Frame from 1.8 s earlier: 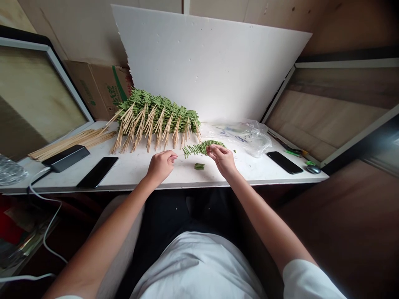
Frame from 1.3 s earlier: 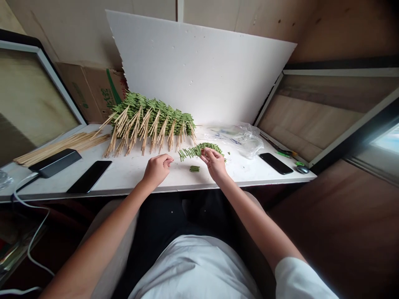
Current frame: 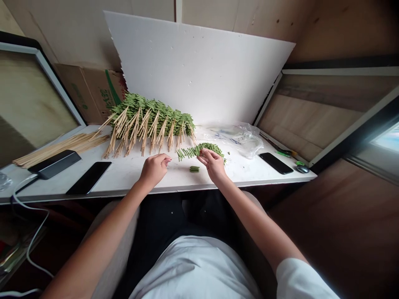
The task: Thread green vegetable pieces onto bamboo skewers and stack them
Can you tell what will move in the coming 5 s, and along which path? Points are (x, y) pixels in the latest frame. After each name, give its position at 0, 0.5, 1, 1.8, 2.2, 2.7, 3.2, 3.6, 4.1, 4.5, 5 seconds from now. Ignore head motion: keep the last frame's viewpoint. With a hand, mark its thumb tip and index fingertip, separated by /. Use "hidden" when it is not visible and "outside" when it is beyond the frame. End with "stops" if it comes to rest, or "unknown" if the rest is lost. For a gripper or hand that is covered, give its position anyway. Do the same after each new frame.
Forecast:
green vegetable piece: hidden hidden (195, 167) (203, 150) (203, 150) (202, 150) (200, 153) (200, 155) hidden hidden hidden
right hand: (204, 150)/(203, 151) (201, 151)/(200, 153) (195, 166)/(194, 168) (206, 147)/(206, 148) (205, 148)/(206, 148) (205, 149)/(206, 149) (203, 150)/(203, 152) (202, 151)/(202, 152) (195, 159)/(195, 157) (194, 167)/(195, 168) (196, 165)/(193, 166)

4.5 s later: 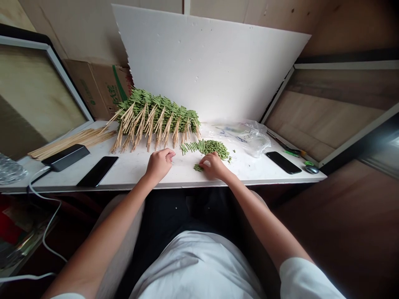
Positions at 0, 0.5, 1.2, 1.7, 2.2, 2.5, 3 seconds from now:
green vegetable piece: (200, 165) (200, 164) (211, 146) stops
right hand: (199, 164)/(200, 165) (202, 162)/(198, 163) (216, 144)/(213, 144) stops

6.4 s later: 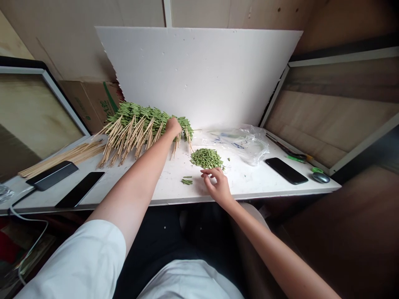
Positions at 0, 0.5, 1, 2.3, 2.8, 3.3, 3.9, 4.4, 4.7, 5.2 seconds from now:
thin bamboo skewer: hidden hidden hidden hidden hidden (55, 136) (94, 122) (165, 164) (173, 172) (173, 175)
green vegetable piece: hidden hidden hidden hidden hidden hidden (185, 177) (195, 166) (194, 166) (191, 168)
right hand: (205, 175)/(201, 173) (205, 174)/(200, 172) (202, 175)/(199, 172) (199, 174)/(195, 166) (200, 172)/(198, 166) (200, 171)/(198, 167) (186, 174)/(186, 174) (195, 162)/(196, 161) (198, 161)/(199, 162) (194, 165)/(196, 165)

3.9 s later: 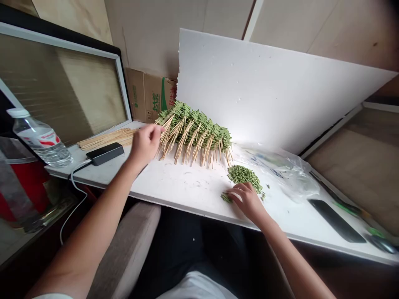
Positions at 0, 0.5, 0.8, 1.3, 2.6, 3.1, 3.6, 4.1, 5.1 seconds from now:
thin bamboo skewer: (169, 121) (215, 178) (221, 189) (221, 191) (222, 189) (221, 181) (221, 182) (217, 185) (220, 177)
green vegetable piece: (227, 194) (243, 188) (243, 189) (243, 191) (243, 190) (241, 182) (237, 183) (223, 186) (224, 177)
left hand: (159, 128)/(165, 132) (201, 187)/(202, 184) (205, 194)/(206, 194) (205, 195)/(206, 196) (207, 194)/(205, 194) (210, 185)/(207, 185) (210, 186)/(208, 186) (212, 188)/(210, 187) (209, 183)/(206, 183)
right hand: (230, 193)/(227, 191) (246, 185)/(243, 183) (252, 186)/(247, 185) (250, 191)/(246, 188) (252, 187)/(247, 187) (250, 179)/(244, 180) (248, 180)/(241, 180) (231, 184)/(225, 184) (228, 199)/(225, 200)

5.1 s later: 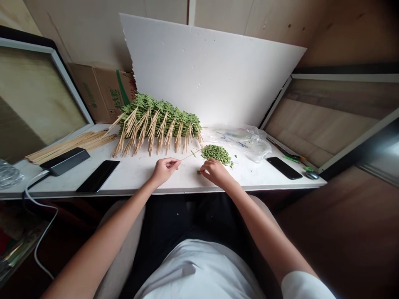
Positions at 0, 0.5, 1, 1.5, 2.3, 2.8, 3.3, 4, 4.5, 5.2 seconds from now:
green vegetable piece: (199, 172) (212, 156) (217, 154) (215, 153) (211, 156) (212, 155) (213, 156) (212, 155) (210, 156) (199, 158)
right hand: (201, 172)/(199, 174) (211, 155)/(211, 155) (219, 150)/(217, 152) (217, 151)/(217, 149) (216, 153)/(215, 153) (217, 152)/(215, 153) (217, 153)/(216, 153) (217, 152)/(215, 152) (216, 152)/(214, 154) (202, 156)/(200, 158)

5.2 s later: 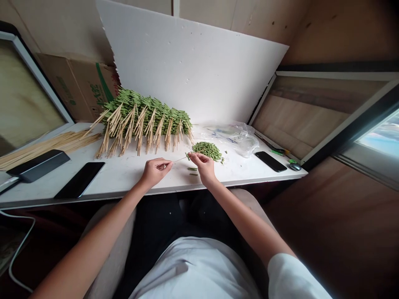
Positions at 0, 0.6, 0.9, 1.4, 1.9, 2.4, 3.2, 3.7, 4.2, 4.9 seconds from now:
thin bamboo skewer: (183, 158) (179, 151) (179, 150) (179, 151) (181, 154) stops
green vegetable piece: (187, 156) (181, 150) (181, 149) (181, 150) (183, 154) stops
green vegetable piece: (189, 155) (184, 149) (183, 149) (184, 149) (185, 153) stops
green vegetable piece: hidden (193, 170) (192, 170) (200, 154) (206, 150) (202, 150) (201, 152) (206, 148) stops
left hand: (173, 164)/(173, 165) (168, 160)/(168, 160) (168, 159)/(168, 159) (168, 160)/(168, 160) (169, 162)/(169, 162) stops
right hand: (191, 153)/(190, 156) (192, 163)/(192, 162) (191, 169)/(190, 169) (199, 153)/(199, 152) (209, 146)/(209, 145) (206, 146)/(204, 147) (206, 147)/(204, 149) (208, 147)/(207, 144) (207, 148)/(207, 150) (209, 147)/(207, 146)

